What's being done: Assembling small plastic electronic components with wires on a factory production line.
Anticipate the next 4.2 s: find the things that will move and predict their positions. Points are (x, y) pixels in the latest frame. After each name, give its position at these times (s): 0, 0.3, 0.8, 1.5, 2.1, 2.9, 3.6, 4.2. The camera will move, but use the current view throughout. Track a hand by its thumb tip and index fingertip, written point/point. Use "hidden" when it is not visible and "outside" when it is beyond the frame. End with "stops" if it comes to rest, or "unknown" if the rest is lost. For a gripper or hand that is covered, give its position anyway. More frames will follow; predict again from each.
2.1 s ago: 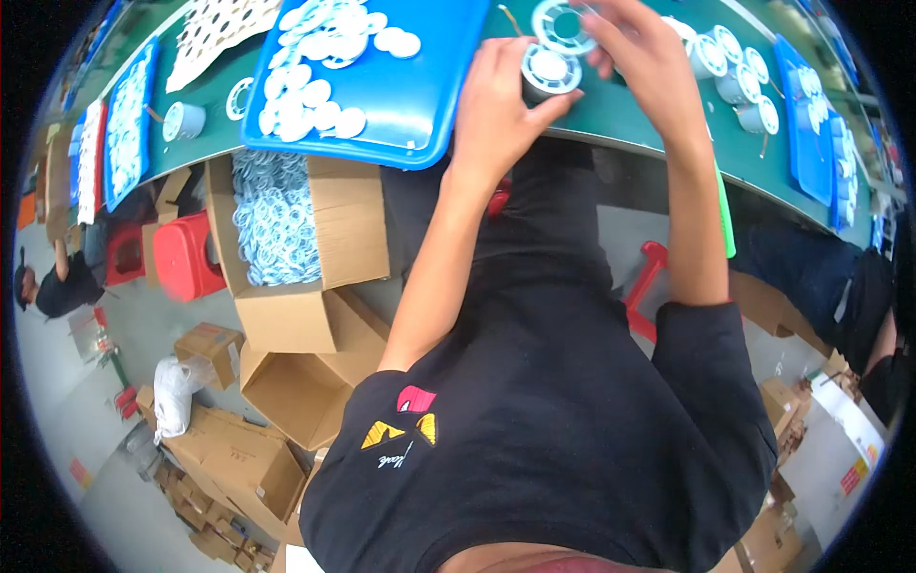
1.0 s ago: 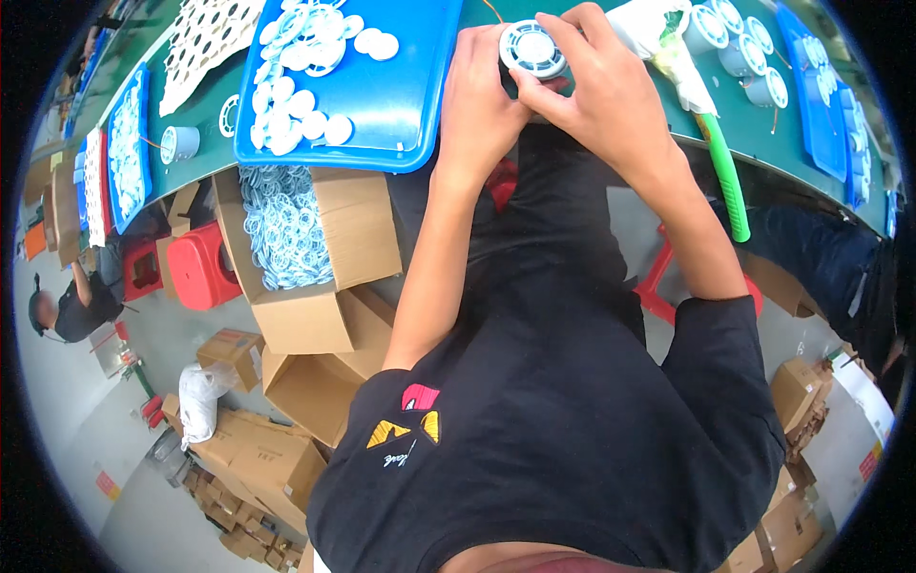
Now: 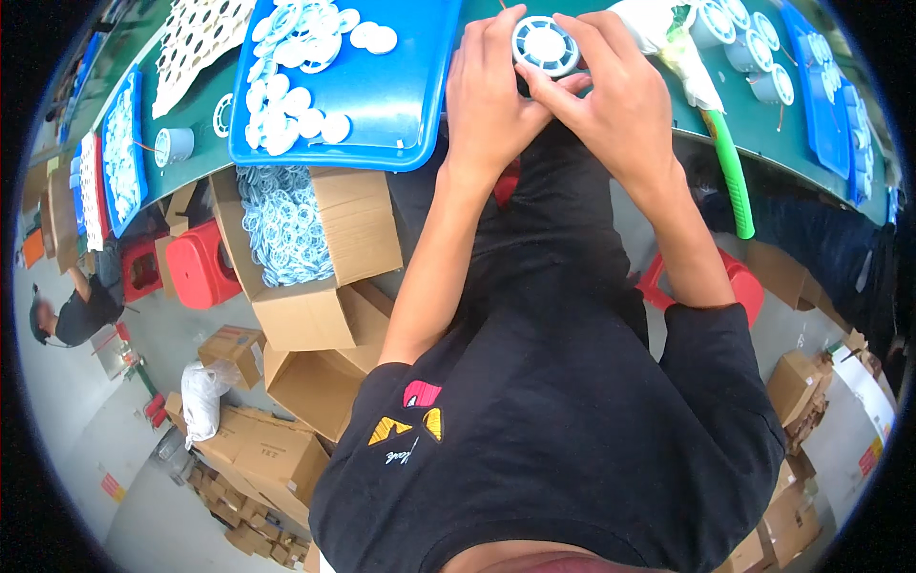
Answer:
green-handled mallet with cloth-wrapped head: (697, 82) (696, 80) (690, 79) (664, 96) (642, 89) (644, 87) (642, 80) (615, 22)
pale blue cylindrical housing with wire: (542, 53) (548, 54) (539, 54) (527, 48) (526, 50) (525, 53) (522, 55) (537, 50)
pale blue slotted plastic ring: (545, 46) (549, 47) (542, 47) (529, 40) (529, 43) (527, 47) (525, 49) (539, 44)
left hand: (567, 73)/(528, 14) (574, 79)/(525, 19) (567, 77)/(524, 17) (550, 68)/(511, 5) (547, 68)/(510, 2) (549, 66)/outside (539, 77)/(493, 4) (553, 80)/(506, 32)
right hand: (529, 71)/(557, 25) (646, 54)/(666, 26) (690, 41)/(679, 26) (674, 57)/(641, 58) (629, 57)/(629, 45) (618, 51)/(618, 36) (628, 35)/(618, 32) (579, 18)/outside

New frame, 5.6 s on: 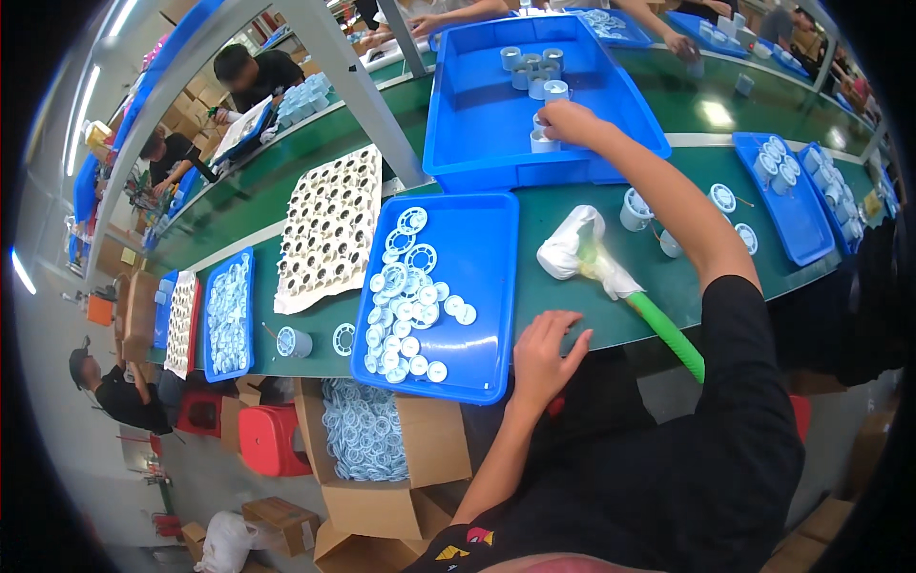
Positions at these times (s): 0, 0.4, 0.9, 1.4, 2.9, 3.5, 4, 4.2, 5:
green-handled mallet with cloth-wrapped head: (615, 279) (615, 279) (615, 279) (615, 279) (639, 253) (675, 289) (661, 299) stops
pale blue cylindrical housing with wire: hidden hidden hidden hidden (550, 210) (554, 228) (557, 243) (562, 290) (564, 295)
pale blue cylindrical housing with wire: hidden hidden hidden hidden hidden (584, 214) (588, 235) stops
pale blue cylindrical housing with wire: hidden hidden hidden hidden (522, 191) (529, 212) (553, 227) stops
pale blue cylindrical housing with wire: hidden hidden hidden hidden hidden (567, 189) (590, 201) (592, 194) (584, 200)
left hand: (584, 333)/(576, 319) (588, 338)/(581, 323) (591, 343)/(584, 326) (632, 313)/(601, 267) (581, 209)/(523, 166) (605, 220)/(578, 171) (580, 255)/(530, 221) (580, 299)/(543, 257) (577, 310)/(538, 276)
right hand: (553, 135)/(547, 126) (575, 104)/(564, 86) (551, 89)/(540, 79) (556, 103)/(548, 98) (601, 242)/(599, 213) (637, 286)/(656, 251) (610, 206)/(593, 187) (603, 190)/(578, 175) (560, 314)/(558, 297)

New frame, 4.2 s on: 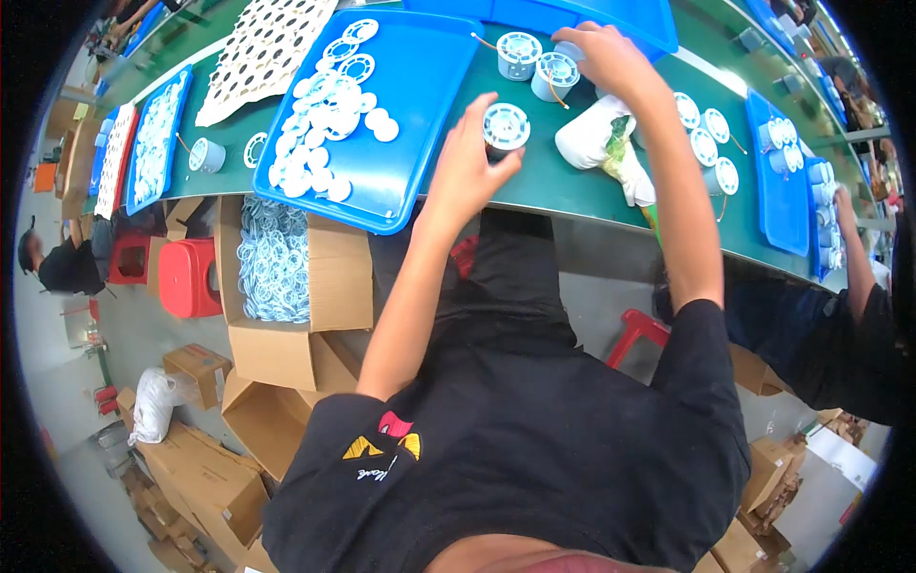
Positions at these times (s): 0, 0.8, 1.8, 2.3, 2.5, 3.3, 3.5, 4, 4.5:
pale blue cylindrical housing with wire: (504, 132) (503, 133) (517, 156) (519, 158) (516, 161) (514, 154) (518, 155) (514, 153) (510, 157)
small white plastic disc: hidden hidden (377, 114) (508, 146) (508, 154) (521, 146) (524, 147) (517, 149) (514, 150)
pale blue slotted plastic ring: (356, 67) (356, 67) (356, 67) (356, 67) (356, 67) (412, 70) (415, 68) (508, 145) (506, 149)
left hand: (522, 147)/(491, 89) (514, 157)/(478, 102) (532, 179)/(513, 128) (527, 180)/(505, 133) (523, 180)/(497, 133) (536, 173)/(496, 133) (540, 173)/(497, 129) (520, 175)/(495, 131) (521, 173)/(493, 132)
right hand: (585, 54)/(561, 31) (492, 151)/(495, 133) (391, 131)/(385, 115) (519, 163)/(524, 145) (502, 145)/(501, 129) (399, 64)/(406, 40) (405, 79)/(414, 49) (498, 164)/(523, 124) (493, 168)/(522, 127)

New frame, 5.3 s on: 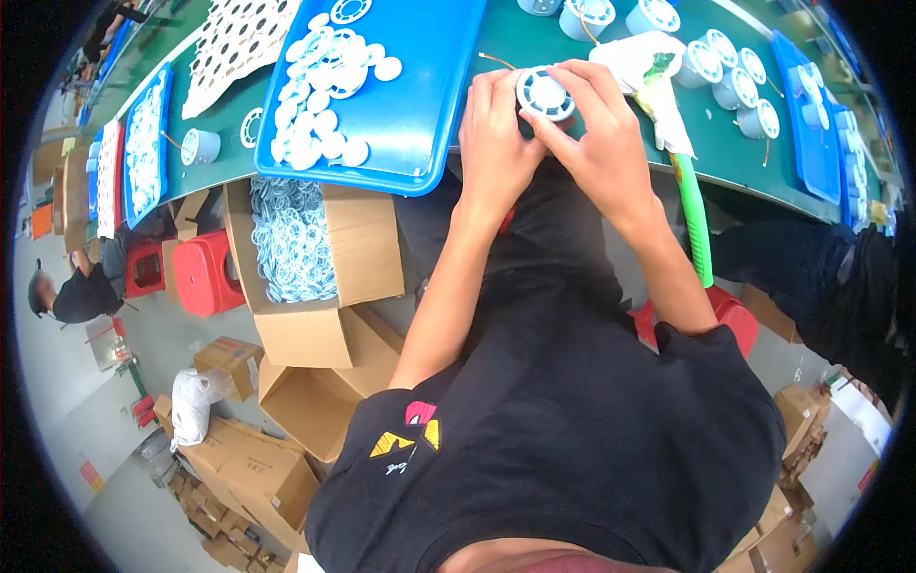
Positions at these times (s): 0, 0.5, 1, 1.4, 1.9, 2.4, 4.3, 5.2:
green-handled mallet with cloth-wrapped head: (671, 127) (670, 126) (647, 149) (634, 145) (632, 134) (638, 117) (642, 128) (671, 110)
pale blue cylindrical housing with wire: (542, 100) (553, 99) (546, 99) (550, 87) (545, 90) (546, 98) (709, 99) (716, 99)
pale blue cylindrical housing with wire: (585, 17) (585, 17) (585, 17) (585, 17) (585, 17) (585, 17) (585, 17) (554, 45)
small white plastic disc: (547, 93) (554, 93) (549, 92) (553, 82) (547, 84) (547, 91) (716, 94) (726, 96)
pale blue slotted plastic ring: (547, 93) (554, 93) (549, 91) (553, 82) (546, 85) (547, 91) (717, 95) (726, 96)
left hand: (554, 120)/(524, 75) (580, 121)/(539, 66) (566, 119)/(529, 59) (560, 106)/(514, 47) (562, 108)/(516, 48) (570, 121)/(519, 55) (591, 126)/(574, 49) (565, 67)/(539, 17)
right hand: (534, 115)/(554, 73) (643, 115)/(678, 84) (631, 130)/(624, 115) (642, 117)/(629, 110) (655, 105)/(634, 108) (665, 81)/(632, 102) (698, 110)/(728, 85) (678, 135)/(695, 111)

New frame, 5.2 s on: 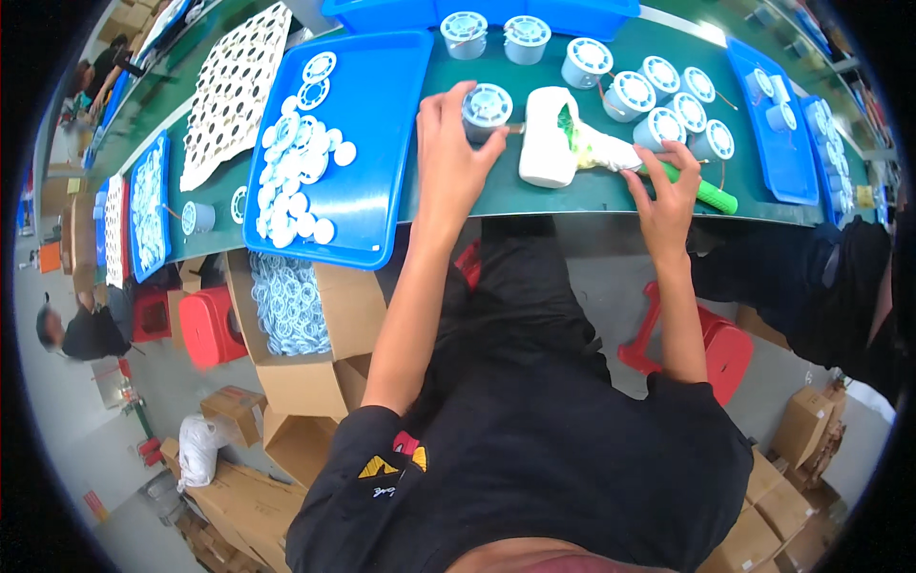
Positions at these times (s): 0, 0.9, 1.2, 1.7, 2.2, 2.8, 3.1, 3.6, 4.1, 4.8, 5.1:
pale blue cylindrical housing with wire: (485, 112) (464, 145) (462, 144) (477, 148) (488, 142) (478, 150) (476, 148) (472, 151) (474, 152) (483, 146) (483, 148)
small white plastic disc: (345, 153) (345, 153) (345, 153) (345, 153) (337, 149) (460, 154) (476, 186) (494, 179) (467, 148) (484, 140) (486, 143)
small white plastic disc: hidden hidden hidden hidden hidden hidden hidden hidden (302, 75) (337, 64) (348, 61)
left hand: (502, 129)/(472, 84) (495, 161)/(446, 102) (498, 162)/(431, 103) (500, 172)/(465, 120) (508, 160)/(476, 116) (501, 171)/(467, 124) (494, 169)/(466, 123) (495, 167)/(463, 124) (499, 171)/(465, 127) (506, 168)/(468, 123) (506, 168)/(469, 124)
right hand: (627, 173)/(639, 147) (476, 131)/(477, 121) (451, 99)/(458, 93) (397, 83)/(400, 73) (358, 166)/(348, 142) (487, 127)/(477, 117) (486, 165)/(479, 144) (507, 173)/(501, 157) (492, 154)/(484, 140) (341, 65)/(321, 57) (335, 49)/(344, 49)

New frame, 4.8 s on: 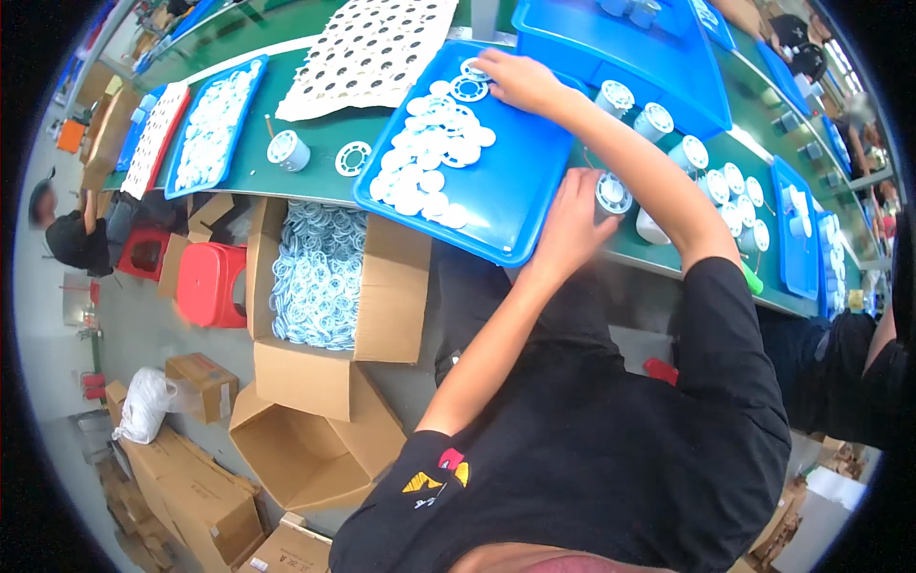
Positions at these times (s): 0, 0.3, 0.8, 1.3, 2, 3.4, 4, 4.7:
pale blue slotted plastic ring: (477, 69) (488, 73) (532, 63) (611, 149) (613, 148) (615, 188) (611, 195) (610, 196)
small white plastic disc: (493, 76) (494, 78) (534, 92) (534, 92) (534, 92) (534, 92) (534, 92) hidden
right hand: (490, 79)/(474, 63) (488, 63)/(491, 66) (545, 66)/(538, 57) (616, 154)/(609, 137) (611, 158)/(609, 130) (596, 203)/(619, 176) (594, 211)/(617, 179) (672, 230)/(673, 189)

